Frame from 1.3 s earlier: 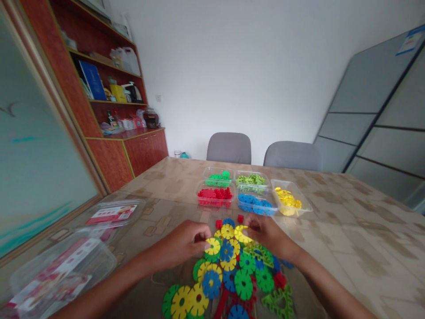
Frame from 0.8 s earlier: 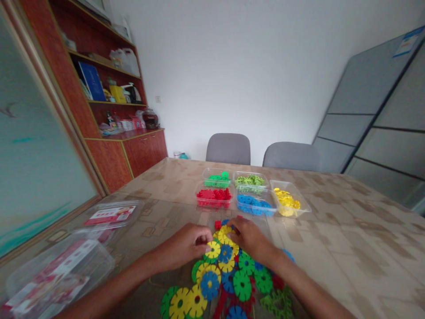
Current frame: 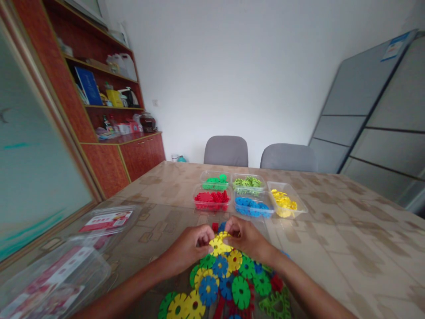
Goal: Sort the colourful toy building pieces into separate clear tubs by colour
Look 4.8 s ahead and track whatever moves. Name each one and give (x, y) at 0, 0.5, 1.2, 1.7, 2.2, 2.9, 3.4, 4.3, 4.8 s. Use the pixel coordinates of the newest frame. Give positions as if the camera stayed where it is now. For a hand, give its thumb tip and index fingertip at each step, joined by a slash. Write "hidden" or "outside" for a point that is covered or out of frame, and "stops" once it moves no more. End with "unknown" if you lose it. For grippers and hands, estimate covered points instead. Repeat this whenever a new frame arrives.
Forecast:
bunch of yellow snowflake discs: (220, 243) (225, 244) (243, 243) (239, 239) (287, 196) hidden hidden hidden hidden
bunch of blue snowflake discs: (284, 260) (284, 260) (284, 260) (284, 260) (284, 260) (284, 260) (282, 259) outside outside
left hand: (210, 250)/(212, 245) (215, 244)/(212, 240) (235, 258)/(234, 261) (231, 242)/(226, 248) (226, 232)/(225, 238) (211, 222)/(211, 227) (205, 299)/(217, 273) outside unknown
right hand: (221, 241)/(228, 235) (222, 244)/(223, 244) (243, 237)/(243, 238) (238, 234)/(240, 238) (289, 193)/(285, 190) (262, 215)/(257, 214) (290, 264)/(279, 255) outside outside

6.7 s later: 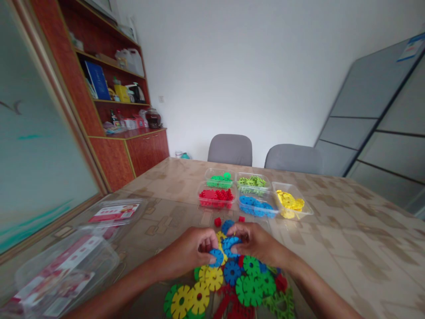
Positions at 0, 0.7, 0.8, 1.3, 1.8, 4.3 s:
bunch of blue snowflake discs: (230, 245) (226, 248) (227, 248) (248, 208) (257, 206) hidden
left hand: (213, 262)/(214, 254) (218, 254)/(216, 243) (217, 254)/(214, 243) (218, 240)/(215, 234) (203, 241)/(208, 234) (216, 191)/(219, 184)
right hand: (232, 254)/(231, 244) (226, 248)/(229, 244) (224, 251)/(228, 245) (248, 209)/(248, 209) (272, 201)/(266, 201) (242, 268)/(234, 267)

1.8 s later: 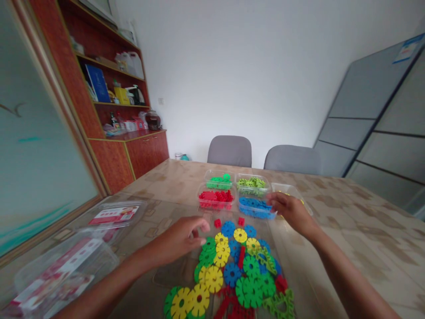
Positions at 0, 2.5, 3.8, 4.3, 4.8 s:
left hand: (202, 243)/(207, 235) (216, 192)/(218, 185) (214, 196)/(219, 194) (221, 220)/(226, 222) (209, 236)/(223, 232)
right hand: (271, 202)/(265, 201) (242, 269)/(233, 268) outside outside/(202, 314) unknown

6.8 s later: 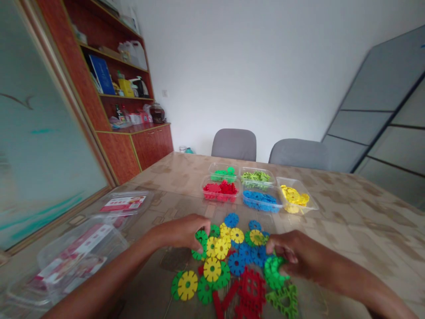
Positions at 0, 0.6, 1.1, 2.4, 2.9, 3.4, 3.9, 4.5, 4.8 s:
bunch of green snowflake discs: (274, 269) (277, 280) (277, 280) (239, 260) (247, 242) (228, 171) (225, 173) hidden hidden
left hand: (201, 252)/(207, 238) (200, 237)/(203, 236) (205, 230)/(207, 229) (231, 268)/(235, 249) (222, 223)/(221, 224) (215, 219)/(215, 222) (208, 221)/(212, 221) (217, 229)/(224, 225) (223, 224)/(238, 218)
right hand: (287, 275)/(271, 265) (292, 285)/(269, 272) (292, 289)/(275, 274) (240, 275)/(239, 261) (242, 242)/(245, 242) (232, 162)/(232, 161) unknown

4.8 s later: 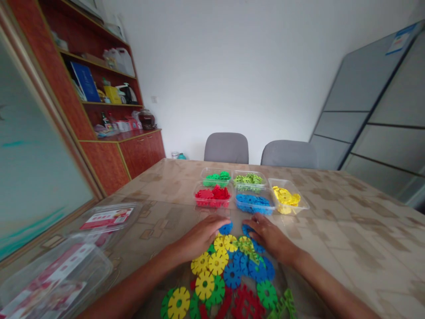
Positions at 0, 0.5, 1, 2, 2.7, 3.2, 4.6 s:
handful of blue snowflake discs: (248, 229) (267, 253) (262, 260) (269, 253) (280, 263) (277, 276) (251, 201)
left hand: (217, 231)/(231, 224) (211, 234)/(217, 231) (211, 237)/(219, 222) (202, 233)/(210, 225) (202, 233)/(211, 227) (205, 233)/(212, 230) (225, 249)/(224, 247)
right hand: (252, 232)/(243, 225) (267, 251)/(266, 246) (264, 276)/(254, 253) (277, 266)/(263, 248) (287, 270)/(277, 255) (285, 291)/(269, 268) (249, 194)/(248, 189)

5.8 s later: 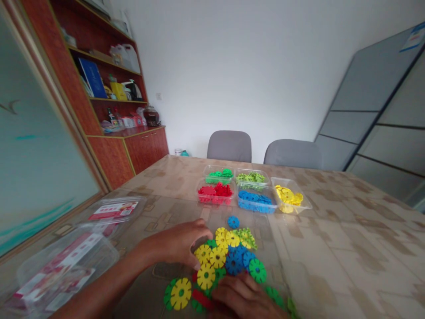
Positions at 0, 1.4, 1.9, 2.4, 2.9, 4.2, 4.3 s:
bunch of red gear pieces: hidden (255, 271) (256, 273) (260, 269) hidden (211, 190) (212, 190)
left hand: (199, 269)/(213, 246) (202, 316)/(213, 301) (220, 289)/(226, 282) (229, 303)/(231, 283) (233, 286)/(230, 284) (235, 288)/(230, 287) (233, 291)/(228, 290)
right hand: outside/(208, 299) (268, 285)/(250, 261) (261, 287)/(245, 256) (259, 274)/(248, 254) unknown

